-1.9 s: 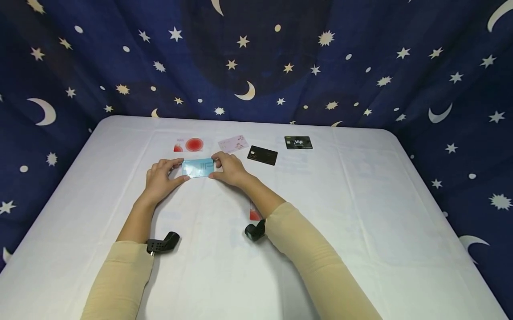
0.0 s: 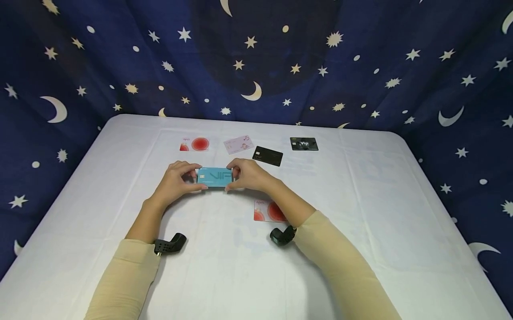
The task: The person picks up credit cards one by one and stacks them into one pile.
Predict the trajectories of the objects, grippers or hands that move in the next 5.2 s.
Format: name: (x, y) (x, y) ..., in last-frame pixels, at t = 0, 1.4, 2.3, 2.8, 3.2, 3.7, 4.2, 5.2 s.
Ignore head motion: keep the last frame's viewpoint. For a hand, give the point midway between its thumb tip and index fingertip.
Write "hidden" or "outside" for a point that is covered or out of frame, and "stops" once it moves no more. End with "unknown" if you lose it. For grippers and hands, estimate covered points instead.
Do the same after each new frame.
light blue VIP card: (215, 177) (247, 189) (264, 197) (274, 201) (275, 206) (273, 210) stops
left hand: (211, 179) (242, 191) (259, 199) (268, 204) (269, 207) (268, 211) stops
right hand: (234, 179) (268, 193) (285, 202) (295, 208) (295, 211) (292, 215) stops

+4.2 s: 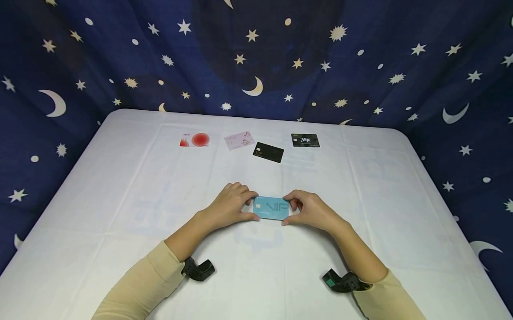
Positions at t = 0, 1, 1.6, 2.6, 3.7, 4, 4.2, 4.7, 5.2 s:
left hand: (267, 210) (265, 208) (265, 208) (265, 210) (261, 188) (264, 176) (264, 169) (265, 162) (267, 152)
right hand: (291, 214) (293, 213) (292, 212) (293, 214) (294, 191) (293, 184) (291, 177) (290, 165) (289, 157)

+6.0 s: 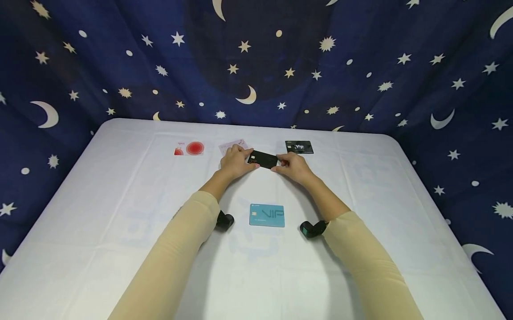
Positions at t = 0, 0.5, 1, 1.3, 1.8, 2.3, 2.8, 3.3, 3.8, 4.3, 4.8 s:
plain black card with gold lettering: (263, 160) (263, 162) (263, 161) (264, 161) (265, 167) (266, 172) (268, 175) (268, 180) (268, 188) (268, 199) (268, 208)
left hand: (264, 156) (263, 159) (263, 158) (265, 159) (266, 165) (265, 172) (267, 176) (266, 181) (267, 189) (266, 201) (265, 211)
right hand: (283, 162) (283, 164) (284, 163) (284, 163) (282, 168) (284, 175) (287, 179) (287, 185) (288, 192) (289, 204) (288, 214)

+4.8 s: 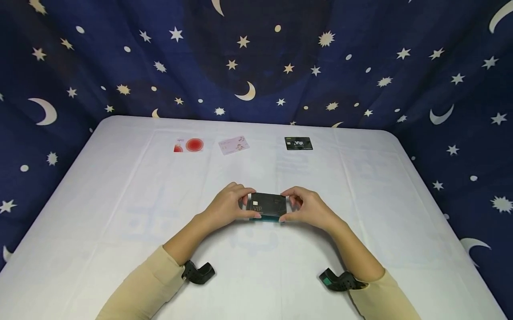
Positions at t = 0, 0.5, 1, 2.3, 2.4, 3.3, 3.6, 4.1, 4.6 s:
left hand: (265, 207) (264, 211) (263, 213) (263, 212) (263, 212) (261, 202) (258, 197) (252, 184) (247, 177)
right hand: (288, 210) (287, 213) (287, 215) (288, 214) (288, 214) (292, 202) (292, 197) (289, 186) (282, 173)

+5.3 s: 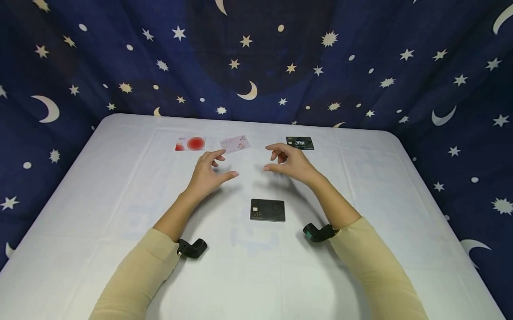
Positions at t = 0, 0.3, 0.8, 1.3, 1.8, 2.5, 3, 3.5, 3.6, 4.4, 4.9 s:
left hand: (239, 162) (237, 155) (233, 151) (234, 148) (233, 147) (234, 148) stops
right hand: (273, 159) (269, 152) (266, 149) (258, 146) (252, 143) (250, 144) (251, 145) (252, 146) stops

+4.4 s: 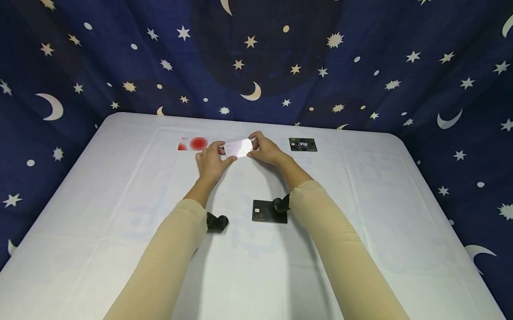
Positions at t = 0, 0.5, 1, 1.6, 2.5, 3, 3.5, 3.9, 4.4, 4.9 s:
pale pink floral card: (238, 148) (240, 149) (242, 152) (248, 157) (255, 160) (259, 163) (259, 171) (261, 179) (267, 189) (272, 197)
left hand: (237, 150) (238, 151) (241, 153) (248, 159) (254, 161) (257, 165) (256, 172) (258, 180) (263, 191) (268, 199)
right hand: (256, 146) (256, 149) (259, 153) (265, 160) (274, 163) (278, 166) (279, 175) (283, 184) (289, 194) (294, 203)

